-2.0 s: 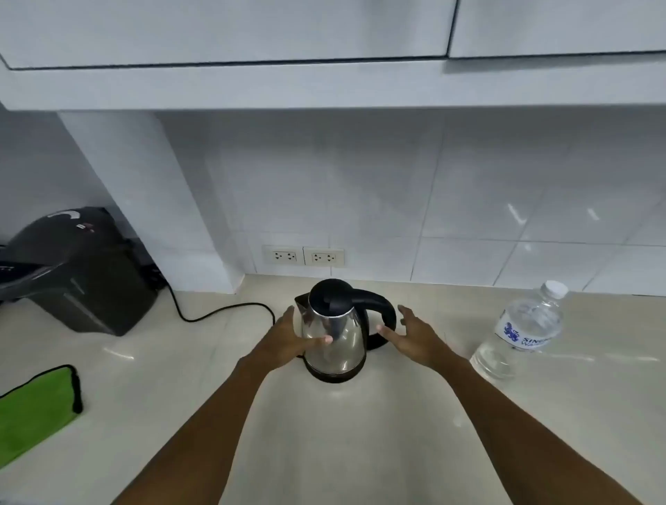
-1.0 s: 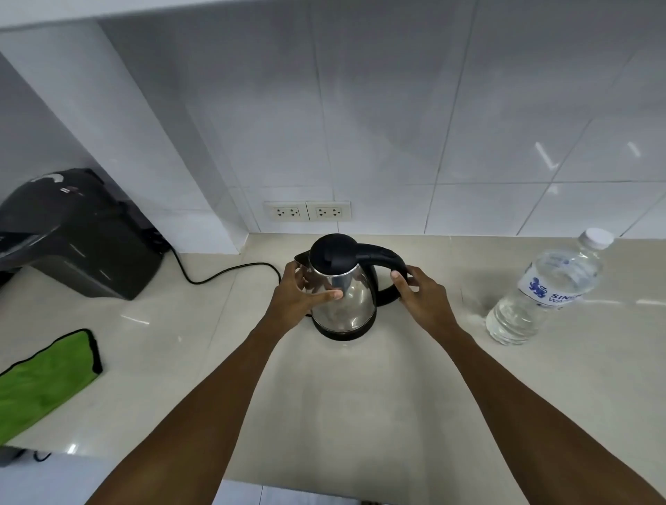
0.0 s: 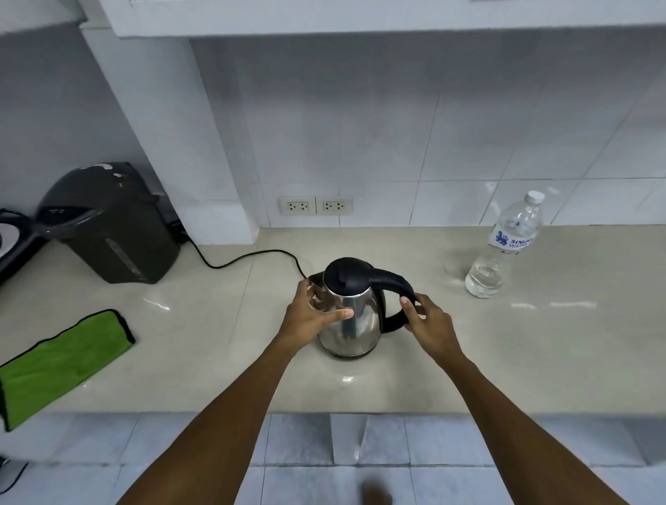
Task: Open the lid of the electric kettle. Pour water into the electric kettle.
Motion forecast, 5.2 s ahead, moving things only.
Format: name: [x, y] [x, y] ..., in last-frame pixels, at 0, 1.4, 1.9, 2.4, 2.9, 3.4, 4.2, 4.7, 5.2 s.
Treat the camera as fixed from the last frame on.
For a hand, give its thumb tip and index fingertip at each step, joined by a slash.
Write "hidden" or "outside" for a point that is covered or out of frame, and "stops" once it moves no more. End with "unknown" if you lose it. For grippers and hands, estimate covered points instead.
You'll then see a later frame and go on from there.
steel electric kettle with black lid and handle: [351, 310] [353, 332] [352, 332] [353, 331] stops
left hand: [352, 315]/[327, 285] [361, 332]/[325, 299] [360, 333]/[326, 301] [360, 333]/[326, 302] [360, 333]/[325, 301] [359, 334]/[324, 302] [358, 336]/[325, 303] [374, 318]/[340, 269] [485, 289]/[446, 224]
right hand: [403, 298]/[404, 296] [345, 286]/[360, 274] [349, 287]/[362, 286] [357, 275]/[358, 264] [387, 266]/[375, 252] [414, 284]/[407, 263] [420, 288]/[415, 279] [448, 287]/[449, 275] [497, 295]/[525, 243]

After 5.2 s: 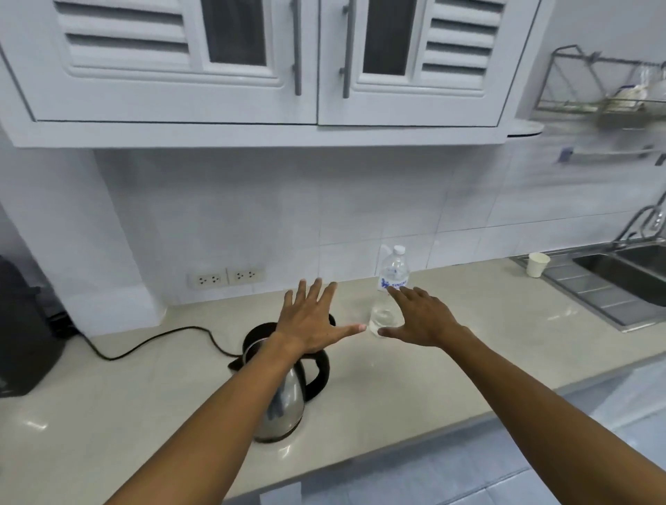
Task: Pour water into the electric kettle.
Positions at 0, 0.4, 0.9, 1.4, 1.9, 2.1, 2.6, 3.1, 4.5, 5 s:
clear plastic Singha water bottle: [390, 288] [390, 288] [391, 287] [392, 291] [414, 301] [409, 319] [349, 380] [257, 415] [173, 417] [176, 410]
white bottle cap: [399, 250] [399, 250] [395, 248] hidden hidden hidden [360, 291] [297, 315] [307, 329] [316, 325]
left hand: [364, 325]/[332, 278] [407, 293]/[375, 255] [412, 290]/[376, 271] [407, 297]/[387, 288] [437, 302]/[410, 280] [435, 322]/[407, 295] [376, 388]/[348, 344] [289, 420]/[269, 368] [200, 428]/[192, 383] [197, 422]/[192, 373]
right hand: [378, 329]/[391, 285] [405, 283]/[415, 246] [389, 263]/[390, 244] [394, 248]/[400, 247] [412, 236]/[431, 245] [410, 244]/[431, 255] [348, 296]/[352, 296] [280, 317]/[292, 319] [307, 333]/[298, 328] [314, 329]/[306, 326]

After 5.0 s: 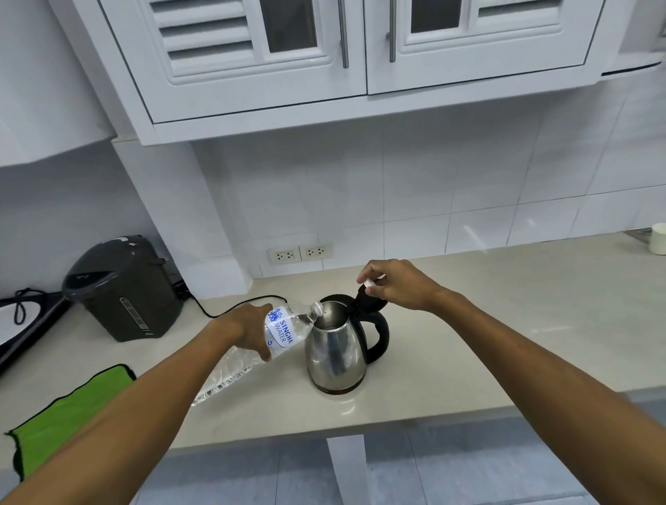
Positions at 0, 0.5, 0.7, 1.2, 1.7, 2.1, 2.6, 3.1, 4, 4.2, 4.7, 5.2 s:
clear plastic Singha water bottle: [257, 349] [256, 344] [256, 344] [254, 342] [252, 344] [255, 342] [256, 343] [272, 356] [281, 370] [281, 371] [297, 368] [315, 365]
white bottle cap: [370, 283] [370, 281] [369, 280] [362, 284] [360, 287] [363, 286] [360, 288] [351, 290] [311, 297] [311, 299] [323, 286] [329, 291]
left hand: [272, 357]/[268, 320] [267, 356]/[267, 316] [267, 356]/[266, 316] [265, 358]/[263, 319] [264, 359]/[261, 320] [265, 359]/[263, 320] [266, 358]/[264, 318] [290, 360]/[280, 328] [306, 371]/[288, 339] [306, 373]/[288, 339] [323, 370]/[301, 334] [341, 365]/[312, 333]
right hand: [368, 286]/[361, 284] [367, 283]/[362, 280] [365, 283]/[360, 280] [359, 286]/[355, 282] [358, 290]/[353, 286] [361, 291]/[356, 286] [359, 293]/[355, 288] [357, 300]/[345, 286] [325, 295]/[305, 293] [318, 299]/[306, 293] [358, 314]/[343, 298] [307, 310]/[327, 303]

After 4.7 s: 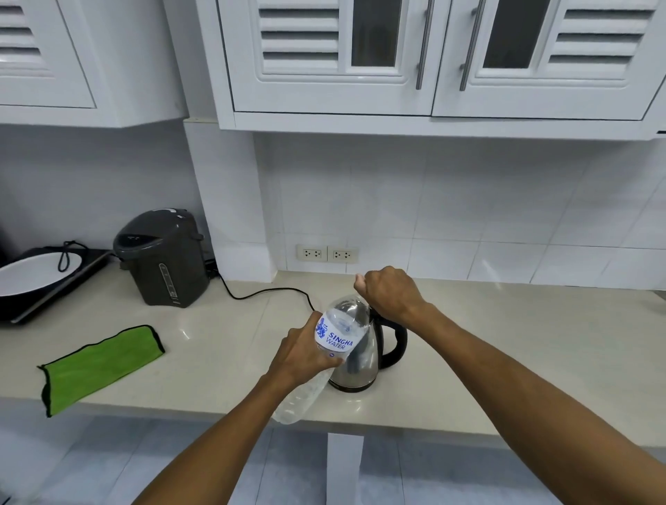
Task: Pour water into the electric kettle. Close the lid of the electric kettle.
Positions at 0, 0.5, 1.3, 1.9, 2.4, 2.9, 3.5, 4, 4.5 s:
clear plastic Singha water bottle: [323, 354] [344, 353] [479, 362] [501, 292] [491, 275] [491, 277] [492, 278] [486, 281] [486, 281]
white bottle cap: [361, 282] [368, 287] [502, 306] [511, 256] [493, 245] [496, 250] [500, 247] [503, 242] [503, 242]
left hand: [347, 360]/[330, 324] [366, 358]/[342, 325] [500, 373]/[474, 342] [516, 303]/[491, 282] [504, 285]/[479, 271] [499, 291]/[476, 279] [496, 293]/[466, 280] [490, 285]/[453, 251] [400, 298]/[362, 259]
right hand: [387, 315]/[378, 297] [347, 300]/[363, 298] [481, 332]/[489, 313] [499, 276]/[508, 263] [487, 261]/[494, 247] [488, 264]/[496, 251] [491, 266]/[502, 257] [500, 283]/[516, 261] [412, 302]/[428, 257]

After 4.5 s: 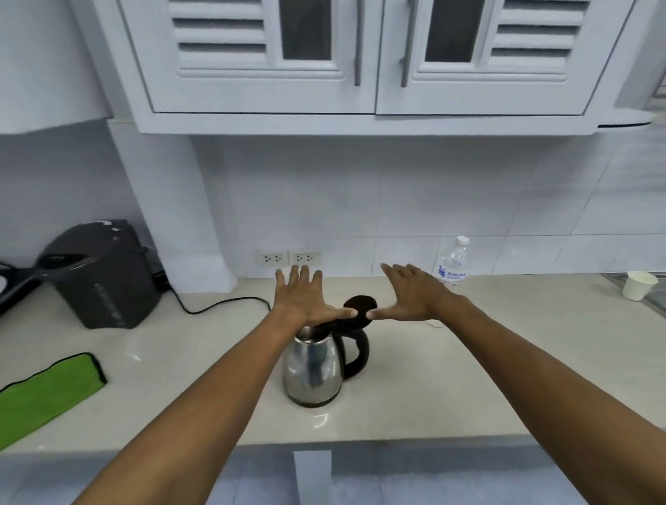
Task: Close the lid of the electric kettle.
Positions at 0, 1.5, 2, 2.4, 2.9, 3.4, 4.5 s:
steel electric kettle with black lid and handle: [314, 361] [313, 360] [314, 362] [314, 362] [314, 360] [317, 359] [318, 324]
left hand: [355, 311]/[317, 268] [313, 351]/[294, 327] [313, 350]/[292, 324] [313, 351]/[292, 323] [314, 350]/[291, 321] [310, 352]/[294, 323] [314, 314]/[300, 293]
right hand: [367, 315]/[385, 264] [307, 333]/[300, 301] [305, 343]/[301, 315] [304, 345]/[298, 312] [307, 344]/[303, 309] [345, 343]/[356, 327] [348, 299]/[357, 297]

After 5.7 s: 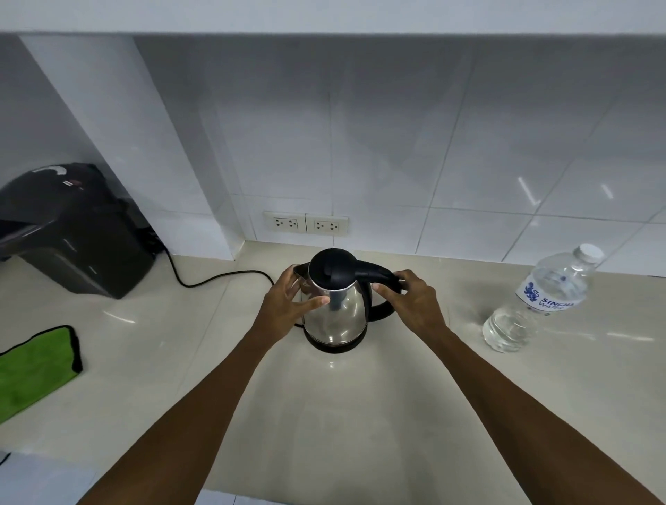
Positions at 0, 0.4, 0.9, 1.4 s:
right hand: [376, 285]/[389, 279] [395, 270]/[385, 286] [392, 275]/[386, 287] [391, 275]/[386, 290]

